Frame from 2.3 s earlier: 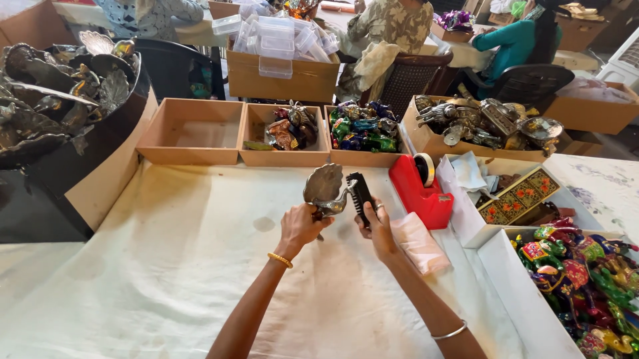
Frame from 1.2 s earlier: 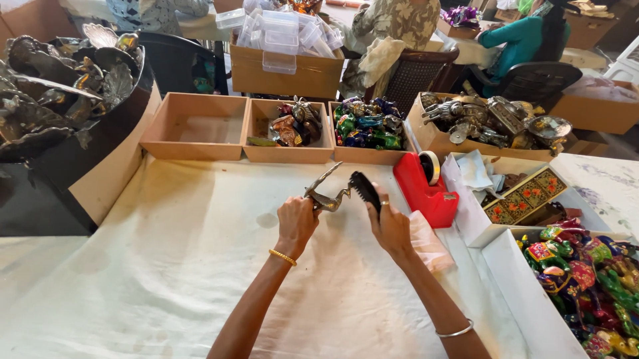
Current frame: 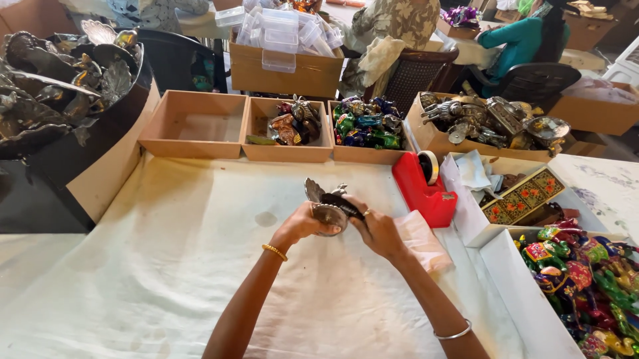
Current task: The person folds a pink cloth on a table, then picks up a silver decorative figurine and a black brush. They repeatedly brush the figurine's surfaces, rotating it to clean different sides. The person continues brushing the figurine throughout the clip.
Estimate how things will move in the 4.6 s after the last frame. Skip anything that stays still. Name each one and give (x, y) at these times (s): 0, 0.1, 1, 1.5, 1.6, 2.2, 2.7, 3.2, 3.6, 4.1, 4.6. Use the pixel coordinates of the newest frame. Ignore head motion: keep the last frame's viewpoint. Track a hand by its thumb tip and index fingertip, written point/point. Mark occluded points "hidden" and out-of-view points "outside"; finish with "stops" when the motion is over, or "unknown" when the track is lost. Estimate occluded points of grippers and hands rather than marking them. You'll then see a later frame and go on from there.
silver peacock figurine: (324, 206) (324, 206) (337, 190) (323, 181) (326, 183) (321, 179) (318, 186) (325, 194) (324, 186) (333, 188) (329, 184)
black brush: (343, 205) (346, 203) (337, 217) (337, 216) (334, 221) (345, 213) (342, 206) (350, 202) (352, 199) (339, 225) (345, 244)
left hand: (337, 230)/(339, 218) (336, 231)/(337, 219) (318, 213)/(325, 204) (317, 207)/(321, 196) (315, 209)/(323, 199) (317, 211)/(321, 200) (325, 196)/(326, 194) (344, 204)/(341, 201) (342, 209)/(340, 203) (322, 208)/(341, 208) (337, 205)/(337, 206)
right hand: (353, 215)/(353, 192) (354, 214)/(354, 191) (346, 226)/(340, 205) (348, 225)/(344, 205) (342, 230)/(337, 210) (351, 225)/(348, 204) (347, 217)/(346, 203) (363, 210)/(349, 203) (361, 209)/(356, 194) (345, 231)/(347, 214) (350, 225)/(351, 223)

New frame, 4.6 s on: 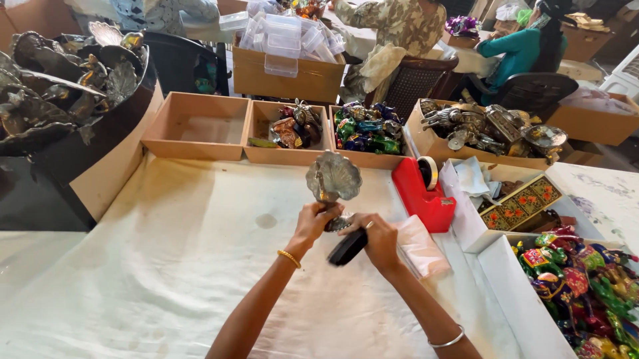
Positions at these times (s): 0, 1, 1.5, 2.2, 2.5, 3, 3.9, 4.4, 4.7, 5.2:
silver peacock figurine: (332, 187) (325, 193) (326, 193) (328, 196) (328, 194) (326, 192) (313, 203) (325, 207) stops
black brush: (347, 247) (346, 224) (341, 232) (337, 234) (333, 240) (336, 236) (362, 215) (336, 239) (339, 245) (343, 240)
left hand: (340, 208)/(340, 209) (337, 217)/(322, 218) (336, 211)/(327, 211) (331, 211)/(323, 210) (331, 211)/(321, 211) (329, 209)/(319, 206) (299, 197)/(308, 198) (313, 204)/(316, 200) (317, 206)/(314, 201) (324, 215)/(316, 200)
right hand: (353, 228)/(354, 227) (343, 227)/(352, 213) (337, 233)/(346, 217) (336, 241)/(346, 216) (332, 252)/(340, 226) (340, 248)/(337, 224) (374, 216)/(372, 203) (336, 236)/(344, 230) (335, 243)/(352, 219) (338, 243)/(342, 219)

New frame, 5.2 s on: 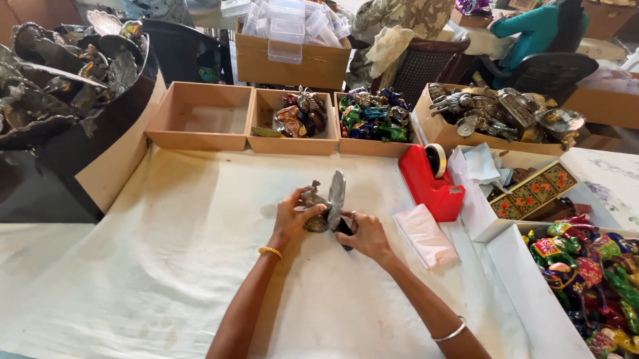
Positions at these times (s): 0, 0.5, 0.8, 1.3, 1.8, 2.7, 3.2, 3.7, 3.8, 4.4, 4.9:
black brush: (343, 233) (348, 230) (346, 231) (349, 231) (352, 237) (348, 235) (349, 224) (355, 230) (348, 229) (338, 231) (349, 221)
left hand: (323, 208)/(315, 192) (323, 206)/(323, 188) (320, 205)/(316, 187) (315, 203)/(320, 188) (294, 180)/(303, 178) (304, 188)/(313, 185) (337, 191)/(292, 162) (320, 192)/(306, 169) (319, 188)/(309, 167) stops
right hand: (338, 236)/(342, 212) (345, 234)/(347, 213) (340, 233)/(344, 211) (340, 231)/(357, 226) (349, 239)/(353, 220) (343, 236)/(348, 212) (351, 230)/(350, 212) (361, 240)/(348, 222) (360, 232)/(345, 219) (359, 226)/(340, 218) (368, 220)/(351, 213)

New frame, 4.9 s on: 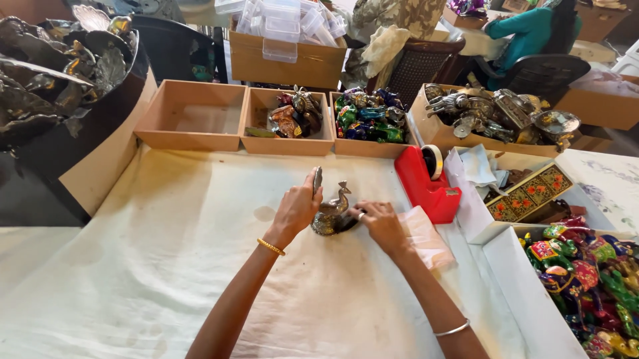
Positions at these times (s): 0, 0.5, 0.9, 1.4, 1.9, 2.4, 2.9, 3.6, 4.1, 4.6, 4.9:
black brush: (347, 220) (344, 228) (336, 236) (331, 241) (335, 233) (346, 214) (349, 228) (348, 229) (341, 232) (348, 226) (352, 229)
left hand: (319, 188)/(312, 166) (321, 187)/(321, 168) (321, 188)/(320, 170) (311, 194)/(309, 182) (307, 187)/(315, 167) (306, 187)/(314, 168) (306, 187)/(311, 170) (308, 187)/(309, 173) (307, 187)/(309, 173) (307, 187)/(307, 175) (309, 186)/(314, 171)
right hand: (366, 220)/(349, 212) (365, 224)/(351, 214) (356, 229)/(342, 219) (348, 233)/(333, 225) (350, 229)/(345, 223) (353, 222)/(352, 211) (350, 230)/(353, 217) (346, 232)/(350, 218) (340, 235)/(350, 225) (345, 231)/(352, 220) (351, 232)/(355, 219)

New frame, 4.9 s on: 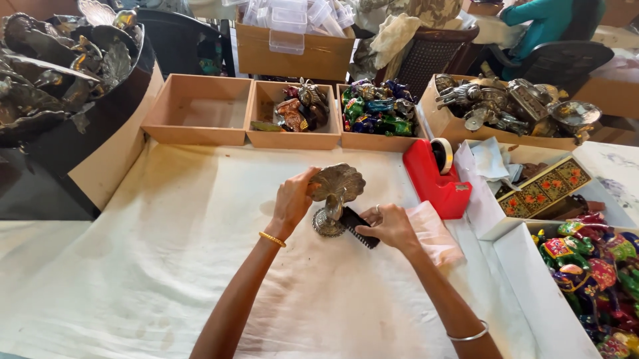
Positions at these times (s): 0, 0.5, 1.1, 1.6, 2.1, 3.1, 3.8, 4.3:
black brush: (358, 226) (357, 223) (358, 224) (360, 224) (348, 225) (346, 233) (351, 238) (356, 236)
left hand: (315, 183)/(319, 169) (350, 197)/(318, 214) (331, 197)/(320, 199) (334, 198)/(323, 195) (321, 187)/(319, 173) (306, 179)/(310, 169) (326, 206)/(332, 196) (328, 202)/(330, 190)
right hand: (357, 229)/(361, 216) (357, 225)/(363, 212) (350, 227)/(357, 218) stops

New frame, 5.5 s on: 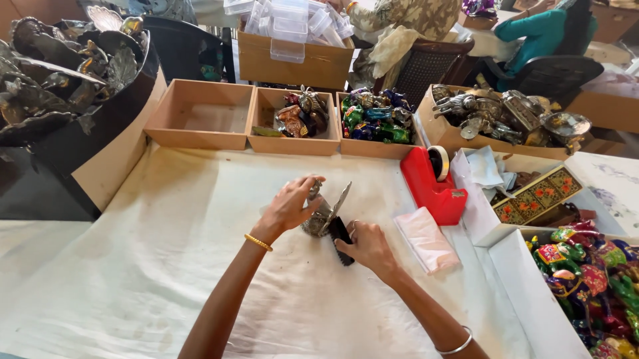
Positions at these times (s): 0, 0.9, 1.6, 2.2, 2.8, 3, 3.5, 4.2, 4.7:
silver peacock figurine: (323, 210) (337, 207) (337, 197) (335, 191) (303, 189) (299, 193) (310, 193) (312, 196) (313, 197)
black brush: (340, 240) (343, 239) (341, 231) (335, 225) (371, 202) (337, 221) (335, 213) (333, 221) (337, 223)
left hand: (320, 192)/(317, 168) (329, 221)/(329, 204) (336, 214)/(322, 204) (333, 207)/(320, 192) (320, 198)/(325, 200) (305, 194)/(314, 192) (317, 198)/(329, 195) stops
right hand: (338, 243)/(348, 234) (338, 234)/(345, 237) (337, 239)/(347, 215) (333, 236)/(343, 213) (368, 211)/(373, 198) (337, 230)/(349, 215) (330, 228)/(342, 209) (335, 228)/(343, 207) (336, 227)/(344, 206)

